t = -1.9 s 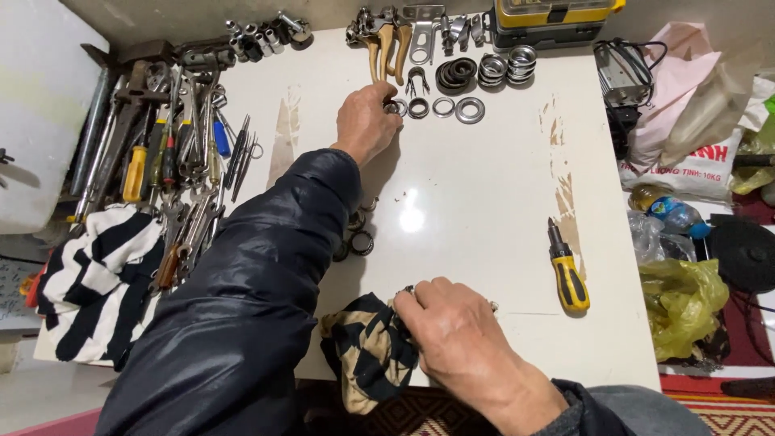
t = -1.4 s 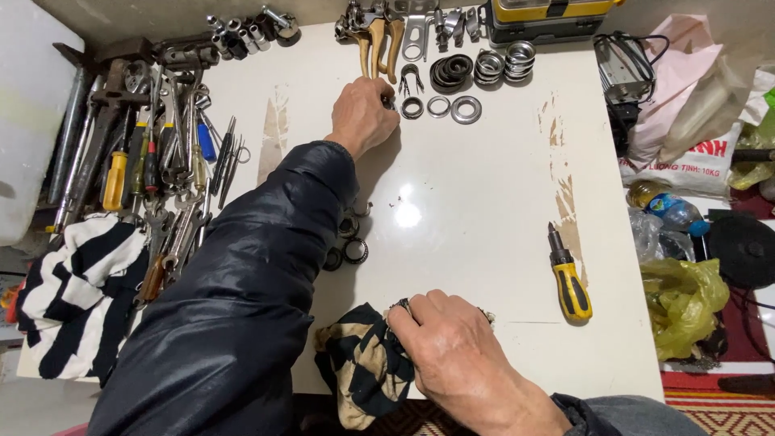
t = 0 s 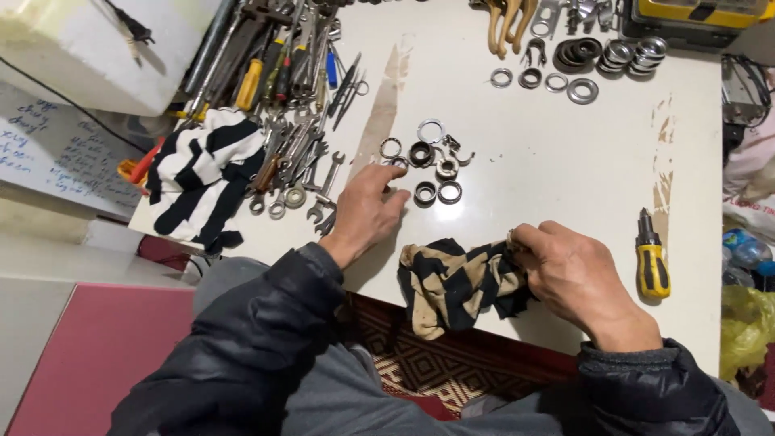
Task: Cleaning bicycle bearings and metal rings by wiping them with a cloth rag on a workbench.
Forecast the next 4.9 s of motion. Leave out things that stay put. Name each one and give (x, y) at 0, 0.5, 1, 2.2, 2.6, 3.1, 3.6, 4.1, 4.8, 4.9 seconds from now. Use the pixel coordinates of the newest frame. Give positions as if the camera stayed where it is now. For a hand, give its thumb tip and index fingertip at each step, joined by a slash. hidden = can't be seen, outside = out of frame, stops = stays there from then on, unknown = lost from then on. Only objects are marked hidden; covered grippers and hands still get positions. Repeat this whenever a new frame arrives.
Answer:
black and tan striped rag: (460, 283) (461, 286) (460, 286) (460, 291) (461, 288) (470, 278) (475, 277) (495, 267) (481, 252) (464, 251)
thin metal ring: hidden hidden hidden (431, 160) (427, 158) (429, 156) (431, 152) (433, 149) (460, 205) (451, 205)
left hand: (407, 192)/(402, 170) (378, 170)/(383, 158) (393, 177)/(396, 173) (413, 172)/(416, 149) (423, 167)/(425, 146) (428, 165)/(427, 150) (422, 161)/(423, 150) (435, 156)/(426, 147) (464, 210)/(459, 197) (452, 201)/(445, 190)
right hand: (528, 251)/(522, 255) (532, 260)/(524, 255) (527, 254)/(520, 255) (522, 253)/(525, 262) (527, 248)/(522, 248) (547, 222)/(543, 214) (557, 216)/(557, 212) (604, 187)/(589, 190) (513, 239)/(574, 150) (479, 271)/(496, 206)

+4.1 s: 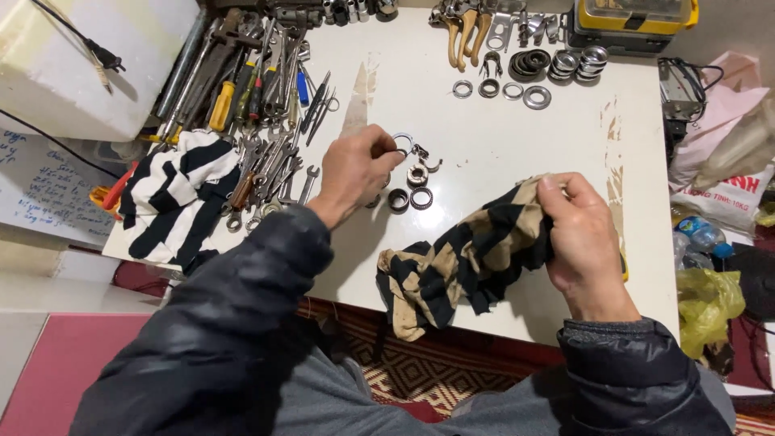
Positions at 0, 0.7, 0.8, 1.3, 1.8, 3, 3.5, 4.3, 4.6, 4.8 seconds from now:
black and tan striped rag: (463, 260) (445, 245) (430, 246) (447, 242) (449, 255) (445, 274) (446, 250) (448, 268) (465, 256) (450, 265)
thin metal ring: (398, 154) (424, 203) (415, 204) (414, 207) (441, 243) hidden (422, 203) (440, 225) (445, 239) hidden
left hand: (401, 160)/(392, 153) (428, 207)/(422, 195) (415, 200)/(409, 190) (413, 209)/(406, 203) (437, 236)/(438, 234) (436, 237)/(442, 241) (412, 197)/(420, 201) (432, 221)/(439, 223) (432, 228)/(441, 231) (437, 230)/(446, 233)
right hand: (552, 179)/(540, 183) (470, 228)/(522, 146) (445, 263)/(457, 202) (491, 190)/(478, 208) (456, 242)/(459, 210) (459, 258)/(453, 236) (471, 221)/(478, 198) (456, 249)/(455, 229) (474, 232)/(478, 210) (459, 242)/(457, 227)

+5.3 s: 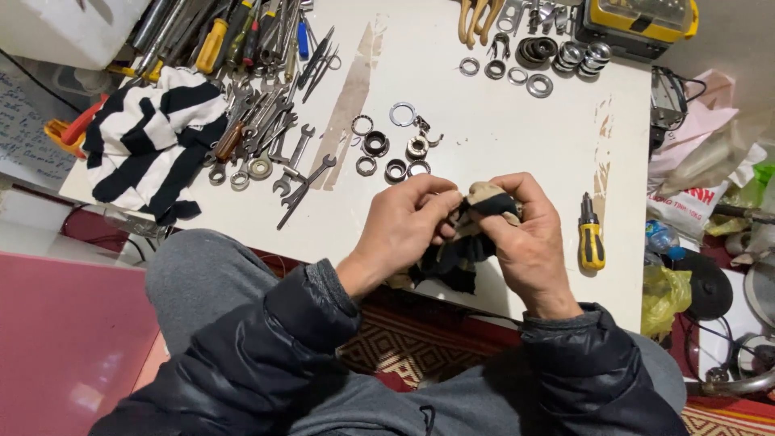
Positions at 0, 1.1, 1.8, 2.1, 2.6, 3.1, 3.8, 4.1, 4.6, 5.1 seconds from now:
black and tan striped rag: (466, 237) (483, 233) (480, 233) (460, 246) (481, 228) (482, 236) (469, 232) (478, 239) (483, 234) (473, 241)
thin metal ring: hidden (467, 221) (466, 204) (465, 196) (464, 184) (471, 197) (471, 204) (471, 207) (475, 203) (461, 195)
left hand: (452, 193)/(455, 191) (460, 220)/(462, 212) (459, 207)/(468, 200) (448, 210)/(463, 212) (451, 188)/(454, 184) (471, 219)/(465, 203) (454, 203)/(455, 193) (465, 215)/(470, 204) (471, 222)/(466, 205) (448, 197)/(453, 194)
right hand: (474, 209)/(482, 192) (499, 194)/(510, 175) (483, 207)/(494, 201) (480, 225)/(474, 215) (504, 191)/(519, 183) (486, 202)/(500, 189) (481, 208)/(487, 188) (492, 208)/(499, 191) (496, 203)/(507, 189) (482, 216)/(493, 196)

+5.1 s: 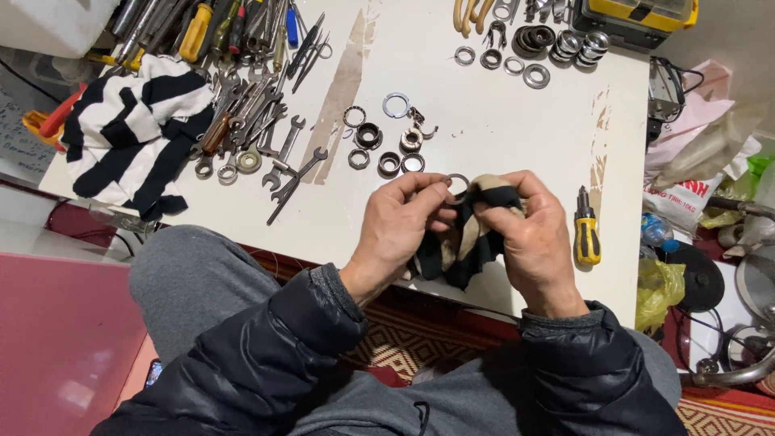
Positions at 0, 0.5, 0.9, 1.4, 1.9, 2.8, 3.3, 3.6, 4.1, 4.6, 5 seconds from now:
thin metal ring: (457, 185) (461, 204) (457, 207) (458, 200) hidden hidden (466, 207) (467, 205) (467, 202) (462, 201) (458, 200)
left hand: (443, 187)/(448, 184) (453, 200)/(460, 199) (445, 203)/(453, 197) (454, 207)/(459, 204) (460, 210)/(458, 212) (471, 214)/(468, 210) (468, 220)/(471, 218) (473, 213)/(473, 208) (473, 219)/(478, 210) (479, 218)/(483, 212) (445, 190)/(457, 193)
right hand: (477, 207)/(489, 186) (485, 203)/(490, 185) (467, 207)/(470, 185) (479, 197)/(486, 182) (464, 199)/(463, 189) (476, 195)/(480, 182) (482, 197)/(475, 193) (482, 194)/(480, 186) (487, 194)/(475, 199) (493, 192)/(494, 193) (488, 190)/(486, 183)

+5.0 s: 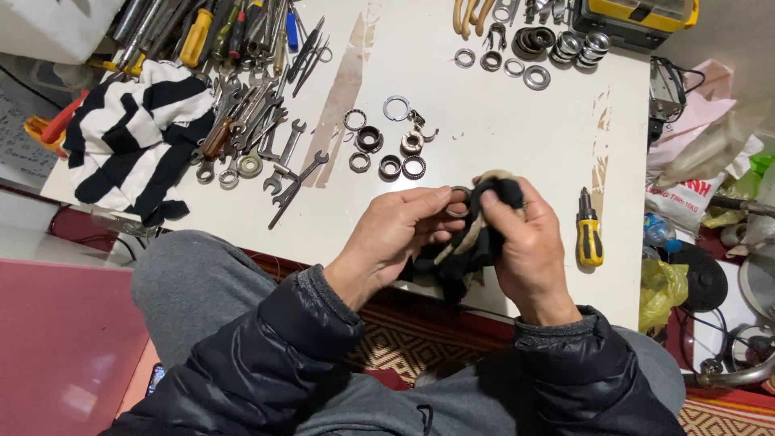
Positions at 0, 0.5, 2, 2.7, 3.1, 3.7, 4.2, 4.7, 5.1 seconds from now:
black and tan striped rag: (473, 235) (466, 244) (463, 254) (452, 254) (447, 247) (452, 254) (458, 248) (450, 247) (452, 247)
left hand: (446, 191)/(458, 194) (439, 196)/(449, 199) (475, 226)/(467, 196) (455, 203)/(455, 193) (443, 201)/(449, 204) (454, 207)/(458, 209) (445, 201)/(453, 187) (438, 205)/(454, 190) (437, 199)/(452, 182)
right hand: (489, 191)/(487, 184) (462, 207)/(478, 187) (473, 222)/(480, 206) (460, 234)/(460, 218) (471, 225)/(469, 200) (465, 223)/(462, 210) (462, 214)/(471, 190) (466, 220)/(460, 206) (472, 216)/(463, 201)

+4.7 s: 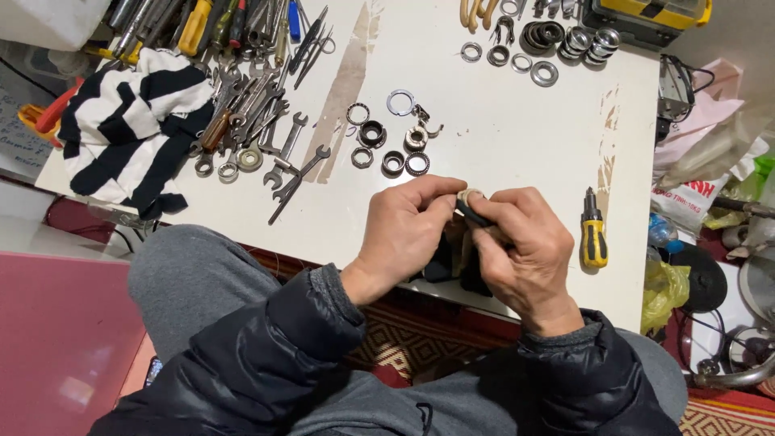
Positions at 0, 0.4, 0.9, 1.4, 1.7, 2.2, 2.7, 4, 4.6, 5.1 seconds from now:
black and tan striped rag: (458, 245) (460, 245) (465, 243) (457, 248) (464, 249) (463, 246) (471, 248) (433, 248) (449, 240) (444, 234)
thin metal ring: hidden hidden (456, 180) (461, 206) (467, 190) (466, 204) hidden (485, 99) (480, 42) (484, 35)
left hand: (446, 201)/(463, 187) (445, 195)/(461, 178) (445, 178)/(451, 160) (456, 194)/(463, 190) (458, 180)/(468, 179) (458, 190)/(460, 196) (469, 184)/(479, 183) (479, 100)/(472, 94) (470, 42)/(474, 47) (477, 34)/(481, 35)
right hand: (474, 217)/(469, 203) (480, 213)/(472, 198) (485, 209)/(487, 191) (469, 216)/(481, 195) (477, 213)/(478, 203) (480, 215)/(486, 200) (486, 208)/(484, 196) (468, 237)/(464, 228) (473, 228)/(468, 206) (468, 226)/(473, 224)

